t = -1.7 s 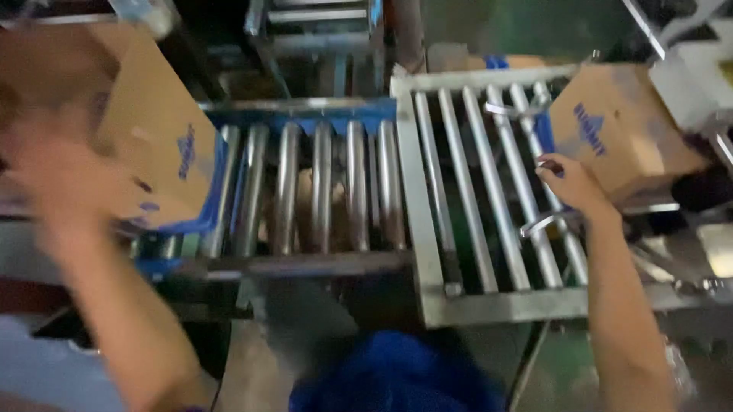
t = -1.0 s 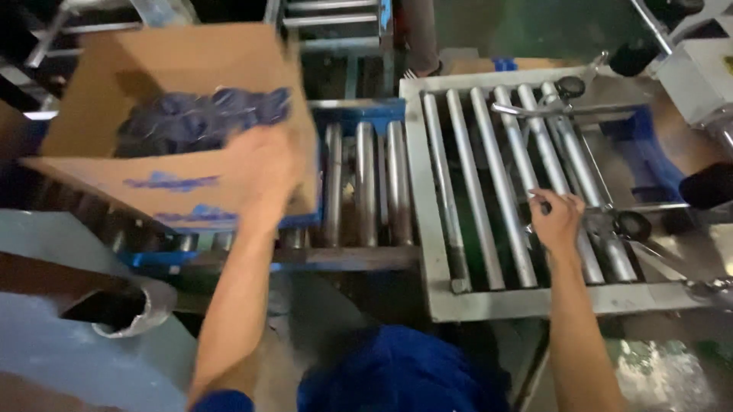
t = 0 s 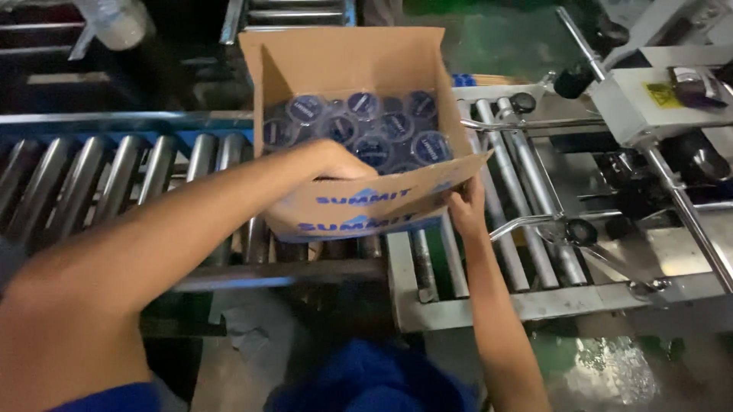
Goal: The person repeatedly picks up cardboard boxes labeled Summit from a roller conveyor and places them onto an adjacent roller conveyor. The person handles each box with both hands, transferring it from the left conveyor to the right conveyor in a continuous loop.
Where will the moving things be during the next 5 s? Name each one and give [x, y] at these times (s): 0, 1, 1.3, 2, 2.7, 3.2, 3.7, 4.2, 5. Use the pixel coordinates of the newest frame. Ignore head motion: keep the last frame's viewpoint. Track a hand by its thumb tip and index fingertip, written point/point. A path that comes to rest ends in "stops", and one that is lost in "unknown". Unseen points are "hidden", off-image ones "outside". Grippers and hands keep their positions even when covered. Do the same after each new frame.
brown Summit cardboard box: [361, 149] [325, 154] [313, 157] [439, 153] [578, 150] [578, 150] [578, 150] [578, 150] hidden
brown Summit cardboard box: hidden outside outside hidden hidden [31, 126] [116, 117] [130, 124] [316, 153]
left hand: [372, 198]/[365, 192] [272, 157]/[250, 138] [259, 156]/[238, 136] [390, 159]/[381, 149] [385, 247]/[394, 235] [49, 143]/outside [163, 108]/[138, 129] [173, 146]/[177, 163] [242, 166]/[241, 173]
right hand: [448, 191]/[451, 167] [393, 98]/[411, 48] [323, 92]/[326, 83] [429, 129]/[443, 105] [475, 167]/[478, 137] [486, 196]/[486, 183] [530, 178]/[535, 174] [524, 190]/[526, 192] [422, 156]/[429, 156]

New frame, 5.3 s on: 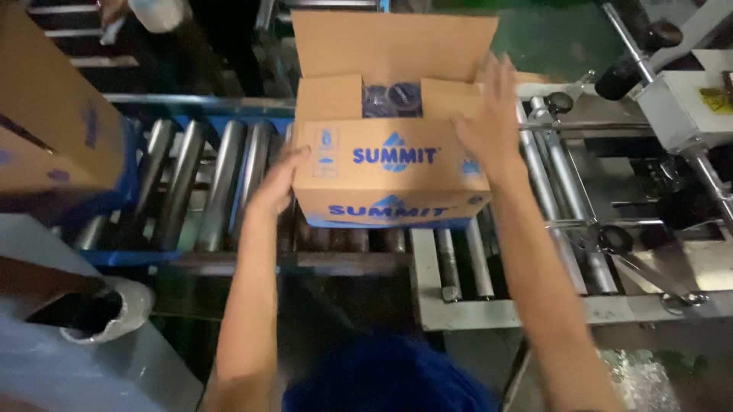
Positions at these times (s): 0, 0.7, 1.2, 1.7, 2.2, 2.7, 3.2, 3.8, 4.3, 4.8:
brown Summit cardboard box: [392, 143] [607, 154] [670, 159] [670, 159] hidden hidden hidden hidden hidden hidden
brown Summit cardboard box: [57, 126] [57, 126] [57, 126] [89, 129] [122, 131] [311, 149] [386, 150] [359, 142] [367, 142] [539, 139]
left hand: [321, 136]/[306, 126] [517, 181]/[517, 156] [201, 129]/[185, 131] unknown
right hand: [456, 110]/[492, 58] [525, 143]/[522, 125] [520, 203]/[518, 196] [529, 203]/[526, 198] [535, 194]/[535, 178] [392, 200]/[425, 146] [458, 149]/[487, 120] [336, 30]/[351, 41] [285, 91]/[307, 75] [423, 86]/[427, 81]

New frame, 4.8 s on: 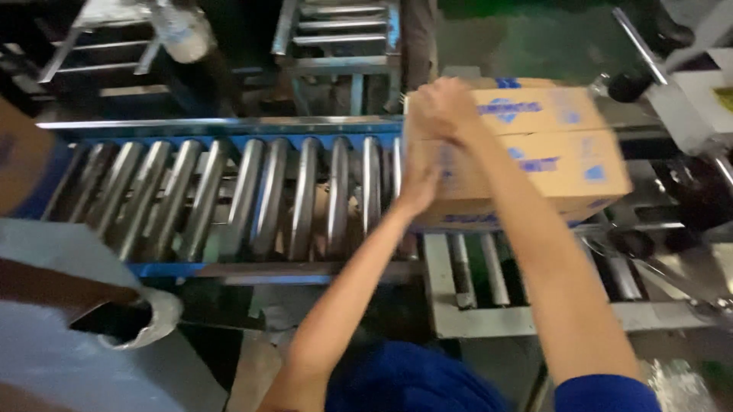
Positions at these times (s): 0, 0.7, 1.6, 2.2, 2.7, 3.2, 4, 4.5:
brown Summit cardboard box: [513, 154] [680, 166] [680, 166] hidden hidden hidden hidden hidden
brown Summit cardboard box: [25, 160] [25, 160] [25, 160] [52, 149] [65, 144] [61, 138] [119, 137] [213, 158]
left hand: [434, 149]/[428, 139] [419, 239]/[428, 226] [340, 242]/[346, 229] unknown
right hand: [420, 103]/[424, 98] [540, 158]/[553, 164] [544, 208]/[548, 224] [564, 196]/[569, 218] [558, 193]/[557, 214] [556, 195]/[563, 217] [556, 194]/[562, 219] [546, 201]/[545, 218]

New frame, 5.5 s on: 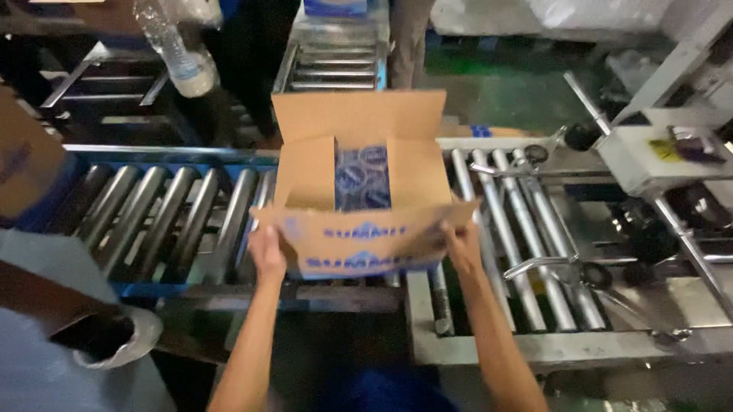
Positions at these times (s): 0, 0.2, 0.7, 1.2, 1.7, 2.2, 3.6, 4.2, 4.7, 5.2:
brown Summit cardboard box: [361, 195] [370, 204] [379, 193] [493, 187] [576, 191] [576, 191] hidden hidden hidden hidden
brown Summit cardboard box: [29, 166] [29, 166] [29, 166] [29, 166] [29, 166] [29, 166] [76, 151] [151, 157] [302, 145] [344, 157]
left hand: [270, 228]/[281, 232] [273, 219]/[287, 229] [304, 203]/[297, 187] [438, 186]/[414, 171] [407, 222]/[412, 212] [305, 264]/[309, 260] [108, 210]/[76, 194] [229, 195]/[238, 203] [323, 198]/[325, 190] [305, 169]/[294, 166]
right hand: [441, 216]/[443, 231] [448, 221]/[455, 231] [440, 132]/[442, 85] [516, 178]/[538, 163] [468, 185]/[468, 179] [510, 232]/[508, 230] [513, 231]/[508, 226] [511, 231]/[507, 229] [376, 199]/[394, 158] [413, 157]/[442, 121]

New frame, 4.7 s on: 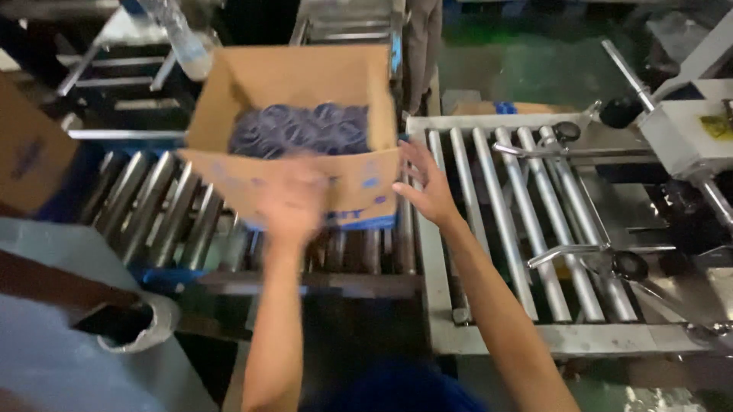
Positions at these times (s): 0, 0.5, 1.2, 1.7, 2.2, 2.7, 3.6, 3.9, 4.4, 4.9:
brown Summit cardboard box: [300, 143] [358, 146] [347, 138] [397, 156] [567, 163] [643, 188] [643, 188] hidden hidden hidden
brown Summit cardboard box: [34, 154] [34, 154] [34, 154] [34, 154] [34, 154] [182, 130] [190, 165] [295, 163] [365, 169] [360, 161]
left hand: [335, 186]/[336, 178] [317, 151]/[306, 148] [311, 144]/[299, 145] [372, 175]/[364, 177] [552, 178]/[514, 151] [187, 109]/[150, 59] [304, 174]/[302, 180] [232, 204]/[213, 198] [303, 161]/[270, 148] [297, 167]/[291, 156]
right hand: [392, 185]/[413, 140] [433, 139]/[467, 98] [333, 109]/[335, 93] [378, 118]/[382, 126] [537, 130]/[535, 116] [514, 219]/[513, 204] [457, 210]/[465, 193] [373, 224]/[400, 182] [432, 160]/[466, 134] [353, 80]/[378, 50]

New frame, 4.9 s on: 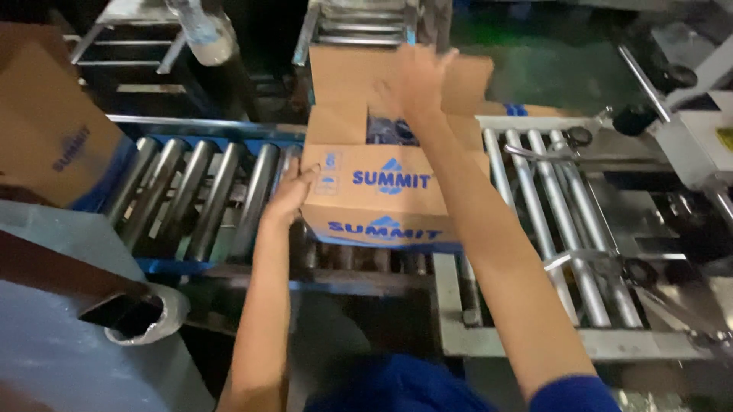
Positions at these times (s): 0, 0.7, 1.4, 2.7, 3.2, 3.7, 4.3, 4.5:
brown Summit cardboard box: [395, 166] [396, 170] [602, 181] [696, 204] hidden hidden hidden hidden
brown Summit cardboard box: [55, 126] [55, 126] [55, 126] [278, 145] [391, 158] [408, 161] [401, 166] [404, 166]
left hand: [318, 169]/[310, 156] [321, 166]/[314, 153] [567, 191]/[531, 168] [332, 158]/[321, 166] [277, 176]/[271, 169] [329, 154]/[309, 140] [326, 156]/[324, 152] [328, 154]/[326, 146]
right hand: [376, 82]/[403, 52] [305, 128]/[323, 104] [595, 155]/[622, 148] [532, 216]/[530, 204] [453, 198]/[480, 172] [455, 151]/[486, 125] [419, 108]/[418, 105] [366, 139]/[368, 108]

